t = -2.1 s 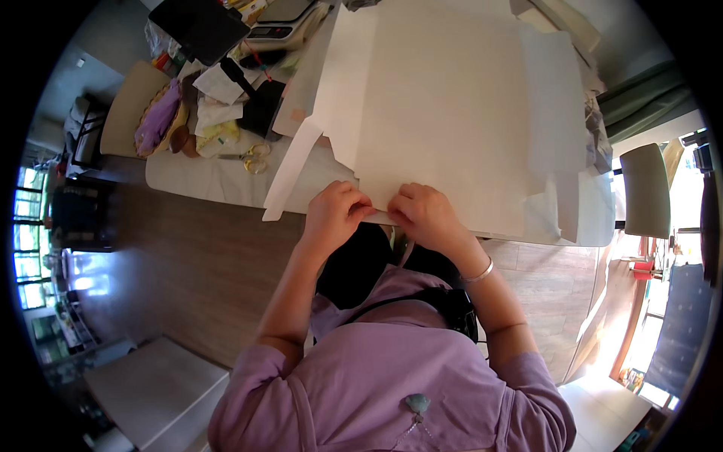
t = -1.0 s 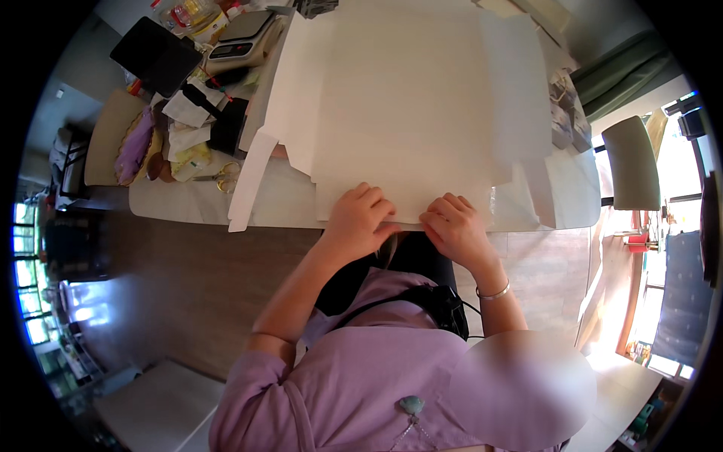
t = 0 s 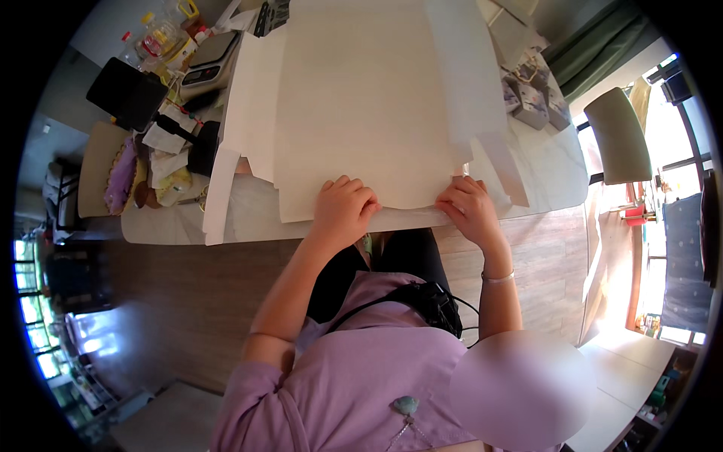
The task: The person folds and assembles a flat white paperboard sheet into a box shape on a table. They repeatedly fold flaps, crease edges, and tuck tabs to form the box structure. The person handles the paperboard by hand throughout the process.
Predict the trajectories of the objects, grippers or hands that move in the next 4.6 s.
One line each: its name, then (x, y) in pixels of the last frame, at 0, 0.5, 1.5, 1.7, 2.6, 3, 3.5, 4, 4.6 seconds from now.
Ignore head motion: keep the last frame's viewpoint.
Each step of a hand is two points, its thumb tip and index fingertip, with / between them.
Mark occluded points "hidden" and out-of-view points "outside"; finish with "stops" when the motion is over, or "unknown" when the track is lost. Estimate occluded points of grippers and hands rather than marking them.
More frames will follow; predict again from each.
white paperboard box sheet: (361, 90) (362, 86) (356, 83) (360, 81) (358, 83) (361, 77) (361, 75) (364, 82) (358, 94)
left hand: (377, 208)/(369, 206) (411, 205)/(394, 203) (419, 205)/(422, 220) (404, 186)/(413, 204) (397, 189)/(401, 224) (373, 190)/(376, 226) (346, 193)/(353, 233) (320, 199)/(326, 238) (320, 212)/(326, 247)
right hand: (440, 204)/(445, 204) (437, 200)/(445, 195) (448, 180)/(460, 173) (451, 180)/(462, 173) (451, 183)/(440, 222) (424, 182)/(429, 218) (407, 182)/(415, 217) (385, 189)/(389, 223) (341, 234)/(361, 262)

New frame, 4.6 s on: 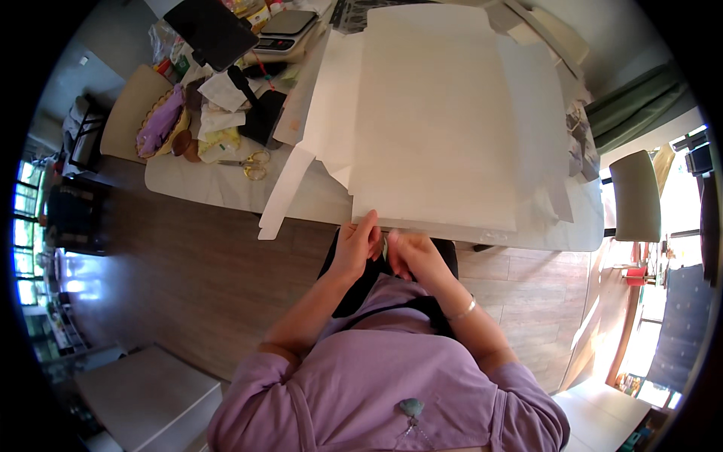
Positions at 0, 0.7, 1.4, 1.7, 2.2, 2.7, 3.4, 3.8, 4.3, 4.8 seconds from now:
white paperboard box sheet: (434, 106) (426, 111) (421, 115) (422, 114) (423, 113) (422, 110) (426, 109) stops
left hand: (371, 206)/(368, 242) (343, 226)/(352, 205) (342, 231)/(351, 211) (339, 229)/(350, 208) (341, 226)/(351, 205) (338, 209)/(349, 202) (336, 208)/(347, 201) (378, 237)/(387, 211) (367, 219)/(382, 212) (398, 228)/(409, 217)
right hand: (387, 232)/(400, 263) (416, 232)/(412, 209) (386, 229)/(383, 211) (386, 228)/(383, 211) (385, 226)/(384, 213) (375, 216)/(371, 202) (416, 222)/(410, 211) (408, 224)/(410, 217) (413, 223)/(411, 219) (455, 233)/(447, 220)

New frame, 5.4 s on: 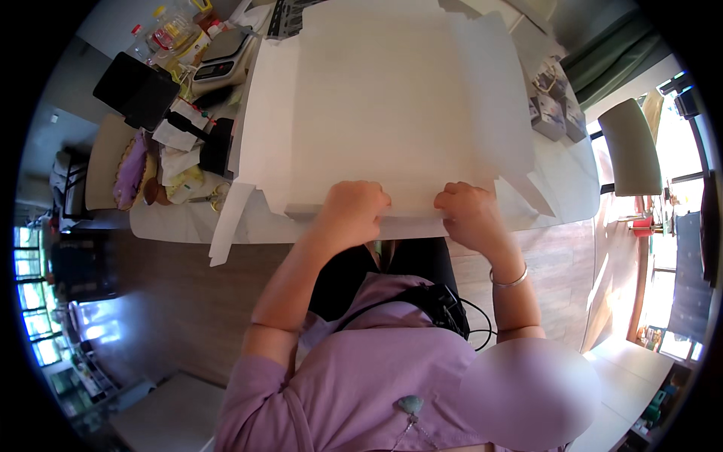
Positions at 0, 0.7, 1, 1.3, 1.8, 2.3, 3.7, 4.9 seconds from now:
white paperboard box sheet: (381, 97) (376, 85) (376, 79) (378, 79) (372, 78) (369, 86) (352, 93) (364, 101)
left hand: (373, 219)/(382, 208) (397, 197)/(417, 179) (403, 182)/(416, 169) (400, 182)/(413, 167) (401, 183)/(410, 172) (315, 179)/(309, 149) (305, 200)/(265, 159) (305, 226)/(312, 220)
right hand: (450, 217)/(442, 208) (443, 180)/(457, 127) (447, 170)/(467, 130) (442, 193)/(442, 177) (433, 189)/(430, 176) (425, 187)/(420, 174) (399, 183)/(390, 144) (364, 223)/(360, 222)

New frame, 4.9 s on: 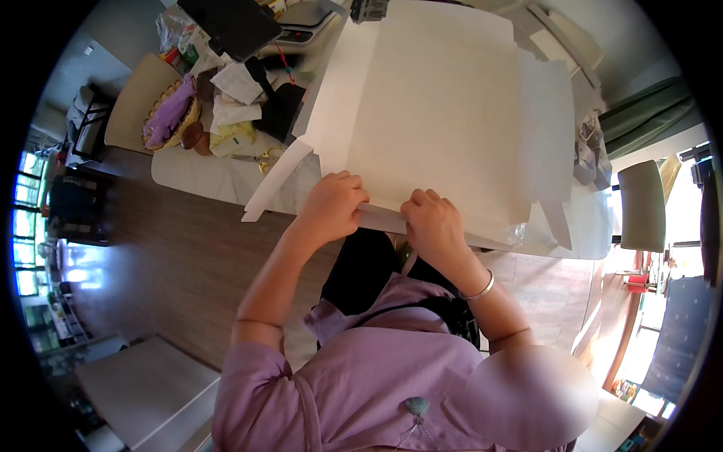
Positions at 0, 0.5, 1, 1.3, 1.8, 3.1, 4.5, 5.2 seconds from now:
white paperboard box sheet: (441, 107) (441, 106) (443, 106) (447, 108) (445, 110) (446, 111) (447, 125) (444, 110)
left hand: (353, 211)/(362, 206) (367, 203)/(367, 188) (383, 204)/(379, 185) (417, 216)/(424, 203) (405, 230)/(423, 221) (423, 214)/(415, 184) (406, 233)/(415, 230) (422, 204)/(428, 156)
right hand: (412, 221)/(410, 218) (412, 204)/(412, 196) (452, 211)/(454, 195) (455, 215)/(452, 209) (456, 239)/(453, 230) (471, 219)/(475, 201) (500, 253)/(499, 240) (491, 232)/(501, 236)

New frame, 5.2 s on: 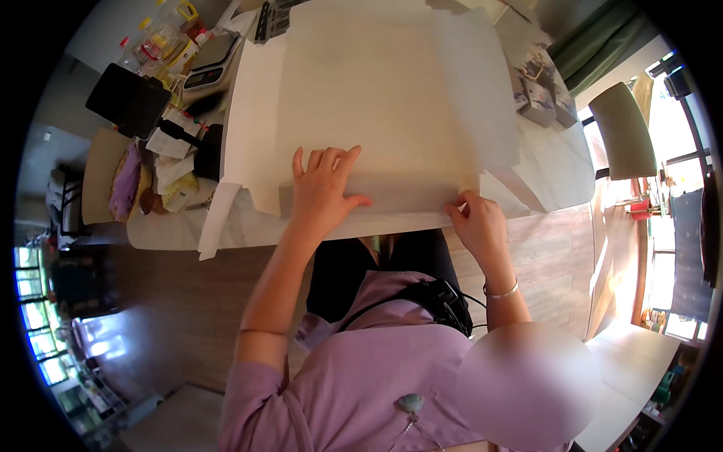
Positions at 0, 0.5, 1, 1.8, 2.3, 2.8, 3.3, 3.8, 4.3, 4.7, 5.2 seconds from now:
left hand: (366, 200)/(357, 152) (392, 241)/(399, 201) (385, 246)/(385, 195) (342, 209)/(321, 173) (343, 215)/(336, 205) (325, 218)/(323, 213) (339, 215)/(334, 211) (376, 213)/(372, 212) (375, 215)/(370, 212) (381, 225)/(368, 213) (299, 230)/(321, 240)
right hand: (450, 208)/(463, 209) (397, 250)/(405, 201) (398, 253)/(403, 202) (409, 204)/(412, 171) (381, 212)/(384, 203) (357, 221)/(357, 219) (405, 213)/(402, 210) (431, 210)/(436, 208) (451, 209)/(452, 208) (461, 198)/(468, 199) (479, 82)/(491, 99)

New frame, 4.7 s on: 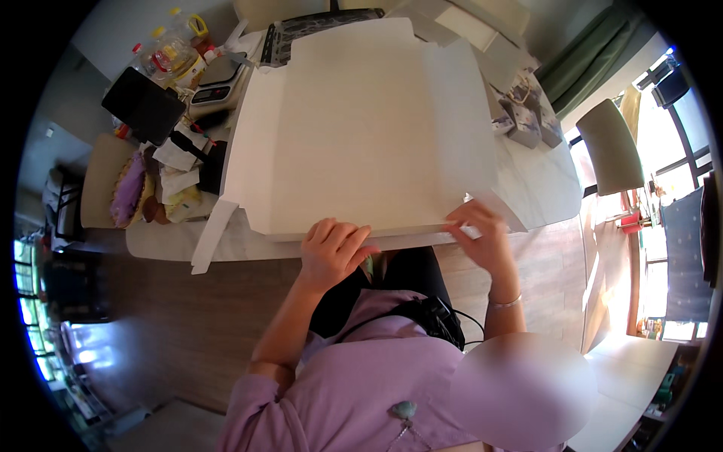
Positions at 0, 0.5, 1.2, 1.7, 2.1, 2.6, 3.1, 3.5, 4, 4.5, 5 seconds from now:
white paperboard box sheet: (355, 129) (364, 126) (464, 118) (445, 106) (392, 108) (373, 106) (362, 112) (364, 111) (364, 109) (366, 101) (366, 116)
left hand: (376, 241)/(364, 230) (298, 246)/(318, 257) (381, 251)/(373, 222) (272, 75)/(302, 76) (311, 232)/(319, 204) (298, 258)/(295, 223) (250, 245)/(262, 216) (279, 238)/(290, 220) (273, 223)/(279, 216) (282, 226)/(286, 213) (322, 239)/(330, 233)
right hand: (452, 216)/(457, 217) (469, 108)/(479, 123) (604, 248)/(600, 247) (502, 224)/(502, 204) (414, 200)/(405, 190) (431, 246)/(440, 216) (503, 213)/(522, 195) (531, 192)/(523, 186) (518, 186)/(525, 170) (515, 193)/(537, 189) (410, 229)/(407, 217)

